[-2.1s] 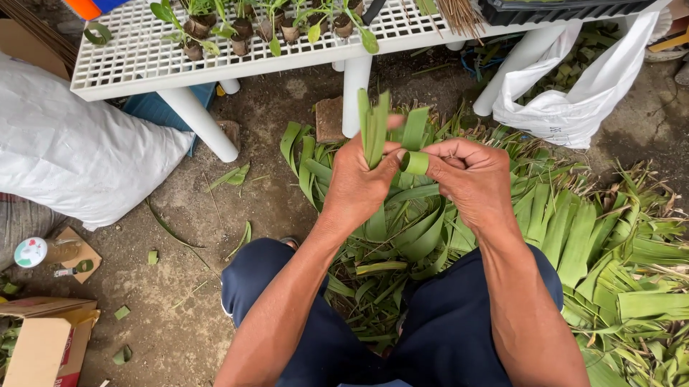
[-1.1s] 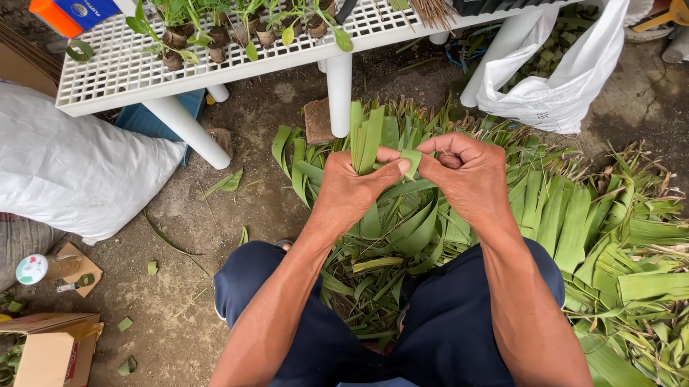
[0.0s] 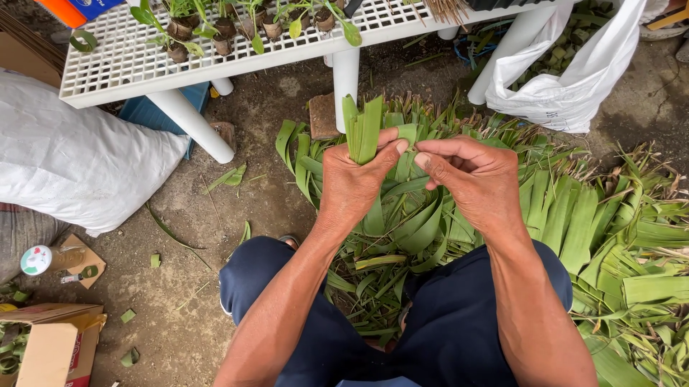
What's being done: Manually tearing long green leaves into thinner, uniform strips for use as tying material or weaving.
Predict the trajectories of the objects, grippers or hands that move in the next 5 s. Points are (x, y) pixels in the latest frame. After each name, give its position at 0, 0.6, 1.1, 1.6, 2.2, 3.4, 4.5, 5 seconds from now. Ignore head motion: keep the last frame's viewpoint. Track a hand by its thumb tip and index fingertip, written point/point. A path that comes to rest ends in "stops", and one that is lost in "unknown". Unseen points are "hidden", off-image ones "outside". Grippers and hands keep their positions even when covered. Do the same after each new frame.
bunch of green leaf strips: (363, 131) (406, 161) (371, 137) (391, 153) (371, 130) (369, 133) hidden (251, 38)
left hand: (405, 144)/(397, 128) (401, 158)/(420, 146) (404, 145)/(405, 134) (407, 150)/(418, 144) (405, 155)/(412, 146) (402, 159)/(404, 151) outside (275, 52)/(281, 22)
right hand: (421, 159)/(422, 145) (427, 161)/(419, 160) (420, 161)/(418, 149) (422, 157)/(419, 150) (431, 151)/(425, 149) (417, 153)/(414, 147) (426, 150)/(425, 128) (394, 131)/(400, 116)

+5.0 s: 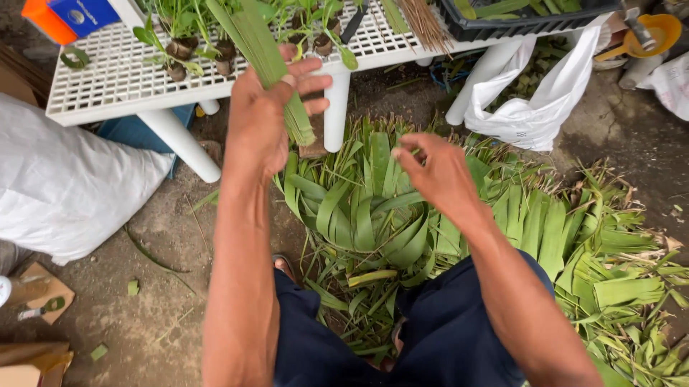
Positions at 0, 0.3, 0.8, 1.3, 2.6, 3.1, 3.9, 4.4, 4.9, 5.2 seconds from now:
bunch of green leaf strips: (265, 62) (251, 37) (257, 31) (283, 32) (316, 75) (360, 89) (347, 81) (345, 100) (326, 102) (354, 100)
left hand: (289, 75)/(293, 49) (275, 73)/(284, 49) (270, 72)/(293, 67) (295, 76)/(305, 53) (337, 105)/(345, 112) (393, 127)/(399, 113) (388, 115)/(398, 106) (354, 71)/(383, 68) (321, 68)/(338, 56) (359, 75)/(382, 71)
right hand: (396, 149)/(399, 136) (407, 43)/(410, 48) (421, 40)/(421, 51) (384, 37)/(393, 47) (405, 229)/(394, 231) (389, 250)/(387, 250) (399, 223)/(396, 200) (476, 287)/(458, 272) (444, 174)/(419, 180) (396, 189)/(376, 192)

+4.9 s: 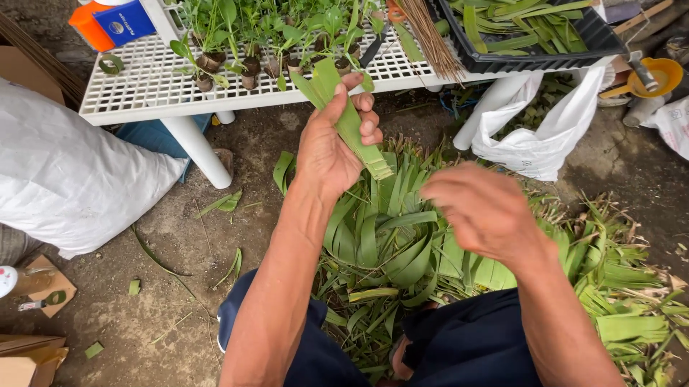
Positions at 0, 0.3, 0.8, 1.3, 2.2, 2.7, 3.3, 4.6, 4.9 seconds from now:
bunch of green leaf strips: (347, 118) (373, 118) (380, 111) (373, 127) (374, 123) (402, 135) (387, 125) (384, 126) (404, 145)
green leaf strip: hidden hidden hidden (410, 153) (417, 145) (426, 151) (427, 154) (417, 132) (423, 134)
left hand: (345, 87)/(361, 78) (380, 96)/(402, 94) (398, 122)/(412, 116) (418, 158)/(418, 152) (406, 149)/(402, 116) (410, 152)/(426, 132) (428, 160)/(414, 146) (415, 143)/(412, 129) (416, 143)/(420, 135)
right hand: (455, 194)/(431, 198) (408, 205)/(389, 206) (444, 156)/(428, 149) (443, 139)/(451, 111) (429, 149)/(432, 137) (425, 151)/(435, 140) (433, 147)/(433, 140) (432, 155)/(434, 140) (432, 156)/(431, 141)

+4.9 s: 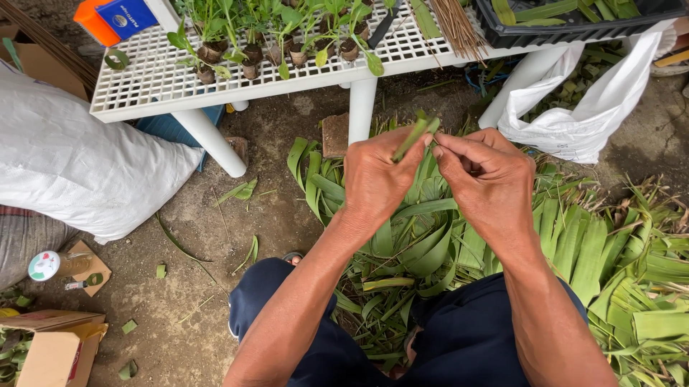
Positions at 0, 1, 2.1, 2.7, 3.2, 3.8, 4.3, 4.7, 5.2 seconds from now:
bunch of green leaf strips: (411, 140) (394, 120) (387, 122) outside (355, 90) (406, 111) (396, 105) (436, 119) (452, 119)
green leaf strip: (433, 127) (437, 149) (446, 140) hidden hidden hidden hidden hidden hidden
green leaf strip: hidden hidden hidden hidden hidden (454, 130) (466, 143) (469, 146) (486, 148)
left hand: (424, 138)/(429, 129) (421, 159)/(430, 150) (435, 148)/(437, 138) outside (374, 102)/(384, 87) (451, 140)/(443, 142) (440, 132)/(440, 122) (451, 142)/(465, 132) (477, 148)/(484, 137)
right hand: (443, 151)/(442, 134) (452, 151)/(445, 146) (467, 153)/(457, 147) (547, 158)/(540, 141) (508, 120)/(495, 103) (493, 97)/(483, 86) (465, 135)/(472, 119) (468, 151)/(475, 138) (486, 145)/(495, 142)

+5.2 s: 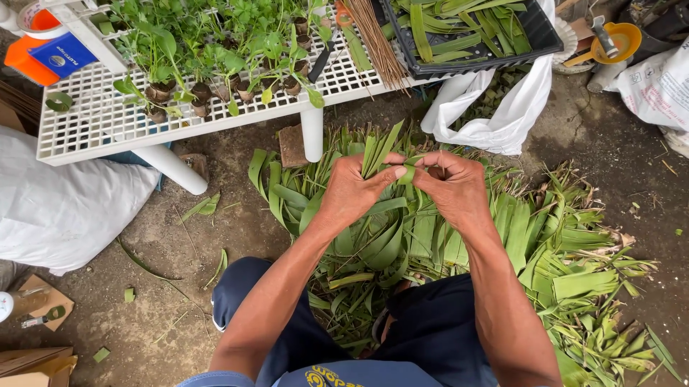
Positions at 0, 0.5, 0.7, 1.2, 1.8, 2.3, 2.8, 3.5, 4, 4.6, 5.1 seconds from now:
bunch of green leaf strips: (378, 152) (342, 145) (252, 146) (358, 149) (350, 144) (347, 142) (358, 146) (332, 136) (342, 138) (362, 152) (346, 139)
green leaf strip: (406, 173) (423, 159) (429, 159) (401, 182) (393, 172) (391, 165) (396, 166) (380, 153) (381, 149) (382, 150) (389, 152)
thin wooden stick: hidden hidden hidden hidden hidden hidden hidden hidden hidden (489, 232) (497, 211)
left hand: (399, 174)/(403, 165) (371, 154)/(376, 148) (299, 159)/(307, 172) (395, 181)/(391, 181) (391, 181)/(391, 172) (391, 173)/(384, 161) (393, 177)/(391, 163) (382, 159)/(373, 148) (385, 159)/(376, 144) (378, 162)/(380, 150) (384, 165)/(382, 150)
right hand: (406, 170)/(413, 168) (422, 166)/(423, 160) (440, 161)/(437, 156) (407, 169)/(403, 164) (411, 170)/(406, 156) (411, 158)/(411, 162) (409, 160)/(408, 165) (410, 156)/(392, 142) (394, 163)/(390, 151) (393, 167)/(383, 160) (399, 163)/(396, 159)

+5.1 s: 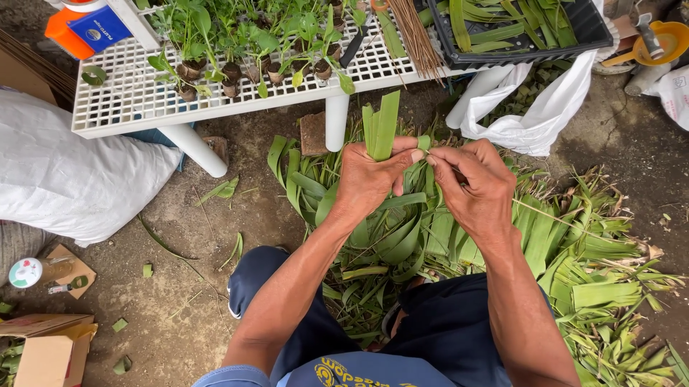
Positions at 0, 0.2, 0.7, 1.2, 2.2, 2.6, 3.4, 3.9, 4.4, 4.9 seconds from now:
bunch of green leaf strips: (380, 128) (380, 126) (392, 134) (392, 130) (348, 118) (362, 132) (388, 157) (395, 166) (385, 155) (382, 149)
green leaf strip: (424, 144) (424, 152) (425, 168) (425, 158) (397, 124) hidden hidden hidden hidden hidden
green leaf strip: hidden hidden hidden hidden hidden hidden (414, 172) (429, 178) (418, 168) (422, 171)
left hand: (418, 158)/(417, 142) (418, 162)/(418, 149) (414, 176)/(419, 167) (413, 171)/(417, 160) (401, 135)/(397, 127) outside (416, 189)/(418, 179) (422, 193)/(419, 191) (407, 165)/(409, 134) (426, 169)/(423, 153)
right hand: (435, 156)/(432, 152) (437, 160)/(431, 154) (436, 167)/(429, 162) (433, 165)/(428, 158) (472, 164)/(467, 160) (490, 162)/(485, 156) (447, 151)/(453, 129) (454, 151)/(455, 144) (421, 172)/(432, 153) (429, 164)/(430, 156)

